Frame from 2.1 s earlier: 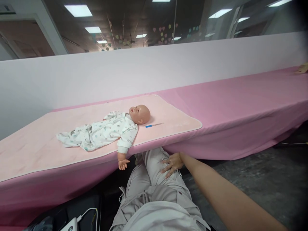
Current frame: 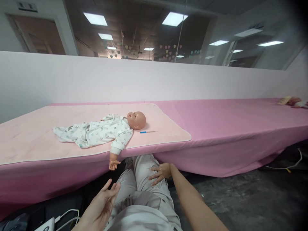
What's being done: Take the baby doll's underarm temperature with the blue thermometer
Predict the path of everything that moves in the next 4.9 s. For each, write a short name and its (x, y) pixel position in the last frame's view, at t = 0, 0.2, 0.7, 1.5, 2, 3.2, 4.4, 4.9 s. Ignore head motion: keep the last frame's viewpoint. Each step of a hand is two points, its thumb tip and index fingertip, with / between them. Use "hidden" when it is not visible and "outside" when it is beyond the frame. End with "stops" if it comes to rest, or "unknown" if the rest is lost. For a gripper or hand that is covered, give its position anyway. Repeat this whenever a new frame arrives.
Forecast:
left hand: (119, 188)/(112, 176) (119, 176)/(118, 170) (113, 148)/(107, 159) (67, 143)/(83, 147) (81, 148)/(63, 180) (57, 150)/(67, 171) (44, 160)/(50, 200) unknown

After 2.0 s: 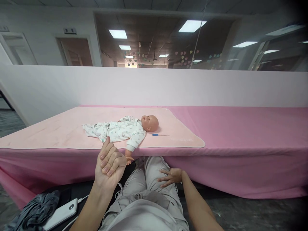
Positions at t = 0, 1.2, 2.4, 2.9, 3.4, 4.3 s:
left hand: (111, 140)/(101, 159) (99, 138)/(106, 152) (97, 141)/(100, 166) (62, 159)/(116, 128) (72, 195)/(87, 170) (109, 141)/(105, 164)

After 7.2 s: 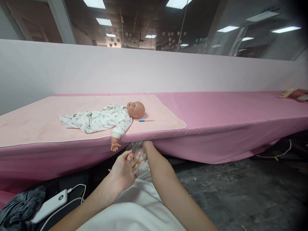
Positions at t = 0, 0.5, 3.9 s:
left hand: (134, 151)/(132, 157) (112, 146)/(98, 160) (146, 169)/(146, 189)
right hand: (142, 138)/(136, 137) (153, 159)/(148, 161) (146, 151)/(143, 152)

